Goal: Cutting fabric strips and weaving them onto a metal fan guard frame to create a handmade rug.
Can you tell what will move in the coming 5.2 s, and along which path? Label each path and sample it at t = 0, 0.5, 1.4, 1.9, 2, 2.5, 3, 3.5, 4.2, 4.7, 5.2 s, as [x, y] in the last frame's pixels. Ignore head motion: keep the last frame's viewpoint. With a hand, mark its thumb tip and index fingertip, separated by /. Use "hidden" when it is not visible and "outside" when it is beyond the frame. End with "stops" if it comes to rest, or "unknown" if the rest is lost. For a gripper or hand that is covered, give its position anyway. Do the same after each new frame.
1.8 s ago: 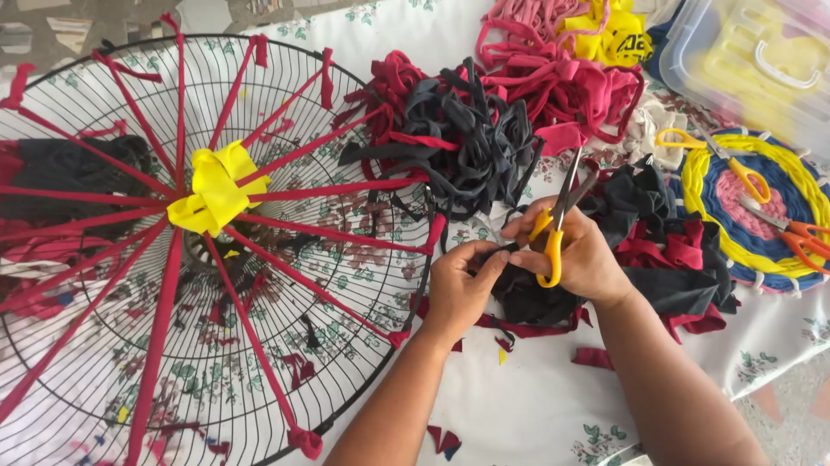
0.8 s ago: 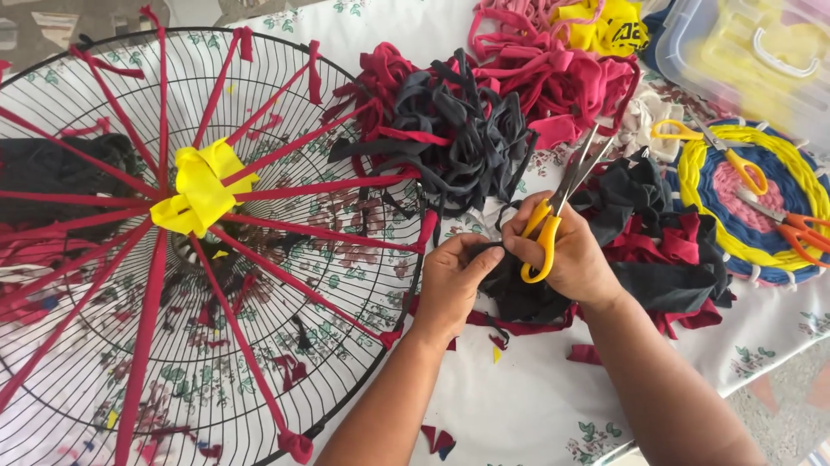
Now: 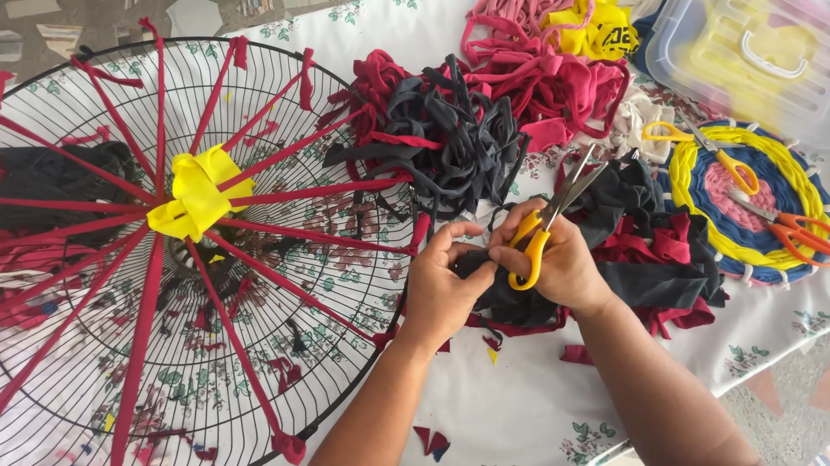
yellow-handled scissors: [545, 224] [547, 232] [548, 217] [496, 274] [496, 273] [513, 268] stops
long black fabric strip: [506, 290] [498, 290] [501, 283] [474, 261] [473, 262] [487, 268] [486, 269] [483, 272] stops
left hand: [492, 270]/[482, 236] [477, 243]/[477, 238] [488, 250]/[481, 247] [457, 237]/[456, 232] [457, 237]/[456, 232] [463, 239]/[461, 232] [456, 238]/[458, 235] [467, 243]/[464, 239] [453, 237]/[429, 212] [462, 251]/[434, 220] [467, 247]/[435, 221]
right hand: [495, 258]/[507, 228] [485, 262]/[501, 231] [498, 252]/[508, 220] [471, 314]/[466, 255] [474, 313]/[467, 252] [505, 314]/[484, 253] [516, 310]/[497, 261] [506, 316]/[487, 255] [509, 308]/[494, 266] [519, 316]/[502, 270] [519, 316]/[501, 271]

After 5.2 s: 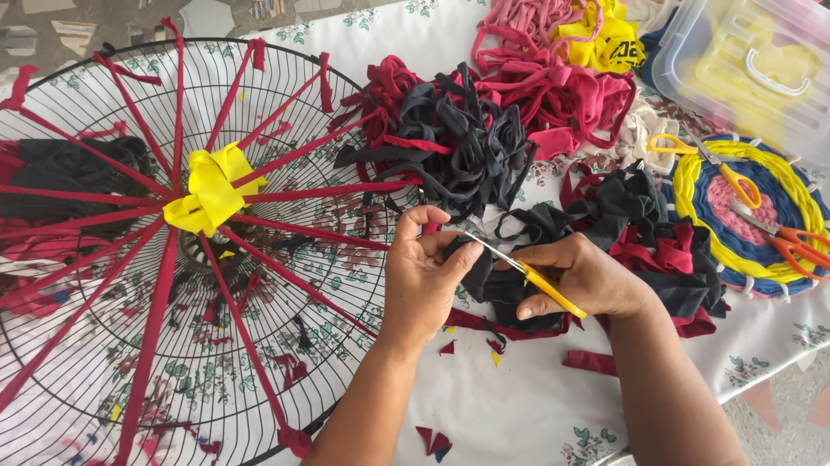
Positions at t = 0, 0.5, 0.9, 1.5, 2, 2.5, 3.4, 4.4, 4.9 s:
yellow-handled scissors: [525, 271] [525, 268] [528, 263] [526, 268] [534, 267] [528, 273] [535, 277] [527, 286] [523, 293]
long black fabric strip: [493, 278] [491, 279] [494, 275] [492, 279] [495, 282] [496, 285] [499, 288] [498, 295] [494, 300]
left hand: [479, 248]/[448, 222] [471, 237]/[472, 243] [482, 244]/[482, 250] [478, 245]/[479, 248] [470, 246]/[465, 241] [478, 251]/[475, 249] [473, 274]/[451, 216] [470, 280]/[449, 214] [470, 286]/[452, 214]
right hand: [528, 317]/[510, 273] [524, 313]/[509, 271] [527, 309]/[508, 265] [525, 313]/[507, 270] [535, 312]/[514, 273] [531, 320]/[509, 274] [545, 324]/[521, 282] [539, 340]/[512, 291] [535, 346]/[507, 293]

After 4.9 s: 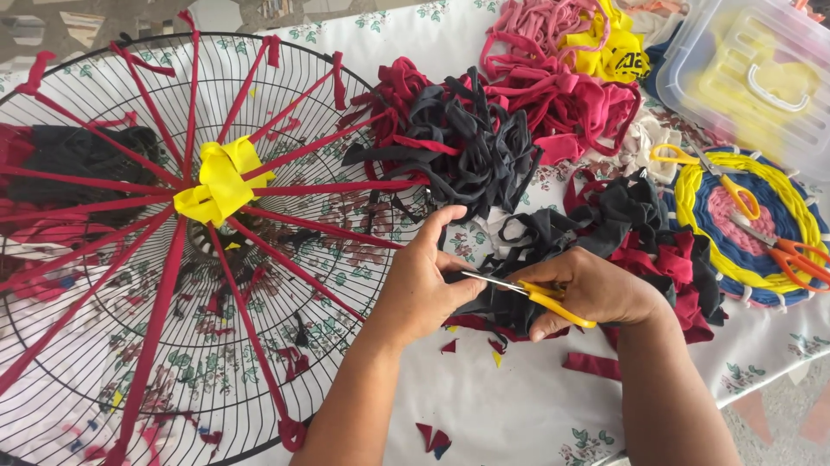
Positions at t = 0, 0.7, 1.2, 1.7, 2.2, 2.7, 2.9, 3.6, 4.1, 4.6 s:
yellow-handled scissors: [529, 294] [525, 288] [533, 289] [529, 289] [526, 290] [537, 229] [554, 215] [495, 254] [490, 252] [499, 245]
long black fabric strip: [501, 300] [500, 298] [501, 296] [499, 298] [499, 299] [503, 285] [507, 286] [470, 269] [470, 268] [478, 268]
left hand: [477, 285]/[461, 212] [480, 283]/[461, 208] [471, 286]/[455, 206] [472, 289]/[458, 209] [475, 290]/[461, 210] [492, 246]/[467, 208] [495, 249]/[475, 217] [456, 220]/[449, 217] [461, 217]/[457, 214] [464, 224]/[458, 219]
right hand: [540, 347]/[513, 293] [536, 342]/[508, 286] [541, 337]/[518, 293] [538, 339]/[515, 297] [537, 341]/[514, 297] [495, 276]/[503, 216] [505, 247]/[515, 207] [481, 280]/[490, 234] [481, 282]/[488, 235] [497, 271]/[503, 224]

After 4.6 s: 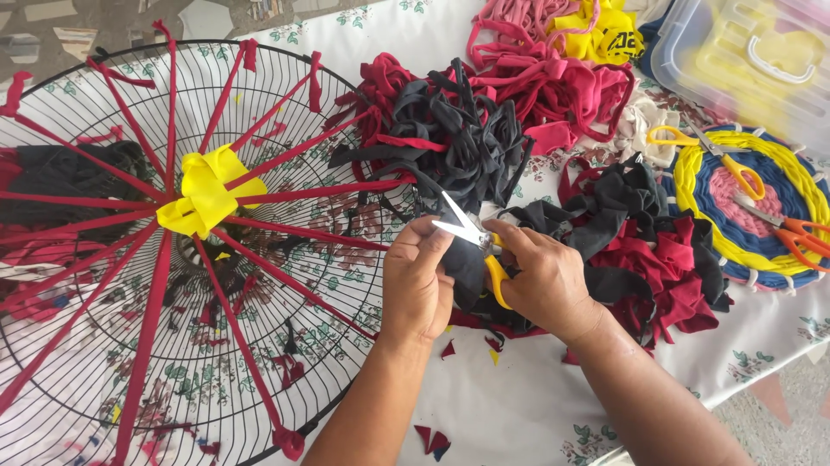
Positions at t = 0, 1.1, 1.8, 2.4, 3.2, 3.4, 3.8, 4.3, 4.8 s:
yellow-handled scissors: [488, 246] [485, 249] [485, 255] [490, 251] [485, 253] [481, 253] [486, 246] [526, 215] [512, 225]
long black fabric strip: [467, 271] [462, 270] [461, 273] [468, 275] [466, 277] [464, 277] [476, 285] [492, 289] [487, 295]
left hand: [449, 227]/[443, 222] [449, 226]/[422, 215] [446, 228]/[431, 221] [460, 229]/[456, 225] [455, 234]/[456, 224] [452, 235]/[454, 223] [473, 250]/[475, 242] [472, 241]/[449, 223] [483, 247]/[452, 210]
right hand: [487, 272]/[491, 225] [491, 273]/[487, 227] [478, 278]/[481, 222] [480, 277]/[486, 217] [483, 275]/[484, 222] [481, 277]/[482, 225] [511, 252]/[484, 216] [508, 243]/[486, 209] [488, 259]/[476, 229]

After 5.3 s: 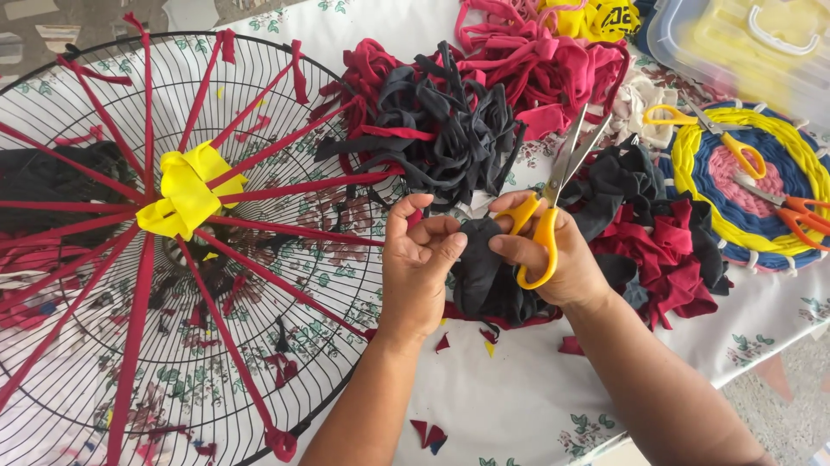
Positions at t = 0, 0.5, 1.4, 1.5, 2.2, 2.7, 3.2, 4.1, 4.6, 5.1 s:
yellow-handled scissors: [549, 205] [530, 211] [515, 233] [543, 208] [517, 213] [581, 199] [473, 232] [583, 170] [599, 204] [585, 198]
long black fabric strip: [488, 274] [484, 280] [482, 277] [503, 266] [443, 240] [429, 260] [405, 252] [486, 269] [497, 266] [501, 277]
left hand: [465, 235]/[429, 198] [467, 235]/[442, 214] [280, 234]/[252, 219] [442, 254]/[405, 191] [322, 206]/[358, 221] [313, 217]/[343, 195] [325, 225]/[366, 195] [461, 266]/[445, 244] [515, 271]/[511, 233] [498, 255]/[502, 250]
right hand: [496, 245]/[499, 201] [482, 253]/[484, 204] [513, 267]/[492, 237] [521, 244]/[509, 208] [512, 250]/[512, 212] [535, 255]/[536, 176] [436, 265]/[444, 243] [531, 187]/[549, 163] [529, 243]/[541, 207] [526, 246]/[530, 203]

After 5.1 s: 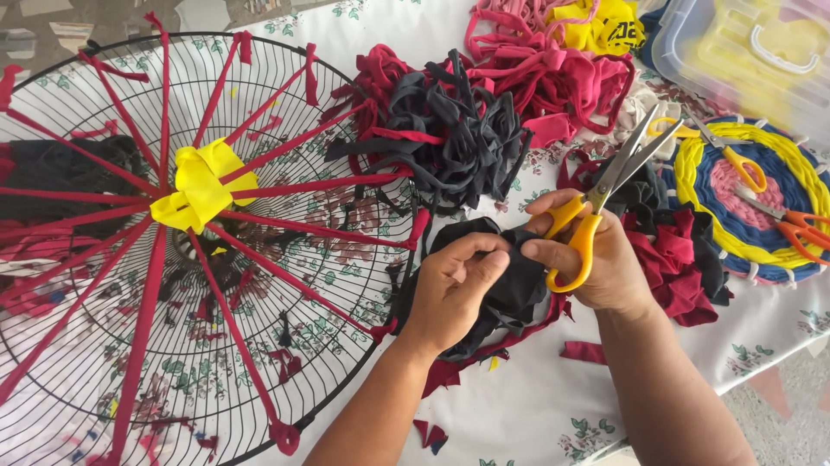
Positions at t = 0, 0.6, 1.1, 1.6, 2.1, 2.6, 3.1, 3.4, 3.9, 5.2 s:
yellow-handled scissors: [591, 207] [604, 212] [563, 234] [550, 233] [553, 231] [542, 236] [480, 268] stops
long black fabric strip: [506, 282] [511, 279] [496, 278] [496, 295] [483, 294] [475, 302] [454, 288] [455, 286] [451, 286] [457, 294]
left hand: [504, 260]/[508, 256] [499, 249]/[498, 254] [512, 273]/[498, 227] [504, 268]/[501, 247] [479, 247]/[476, 237] [474, 239]/[476, 232] [454, 224]/[437, 211] [459, 228]/[450, 220] [453, 229]/[428, 202] [452, 239]/[419, 194]
right hand: [531, 252]/[537, 210] [537, 247]/[545, 206] [505, 253]/[513, 228] [492, 245]/[508, 228] [489, 258]/[501, 234] [485, 264]/[492, 245] [450, 310]/[456, 265] [453, 306]/[459, 265] [456, 300]/[460, 263] [471, 311]/[464, 270]

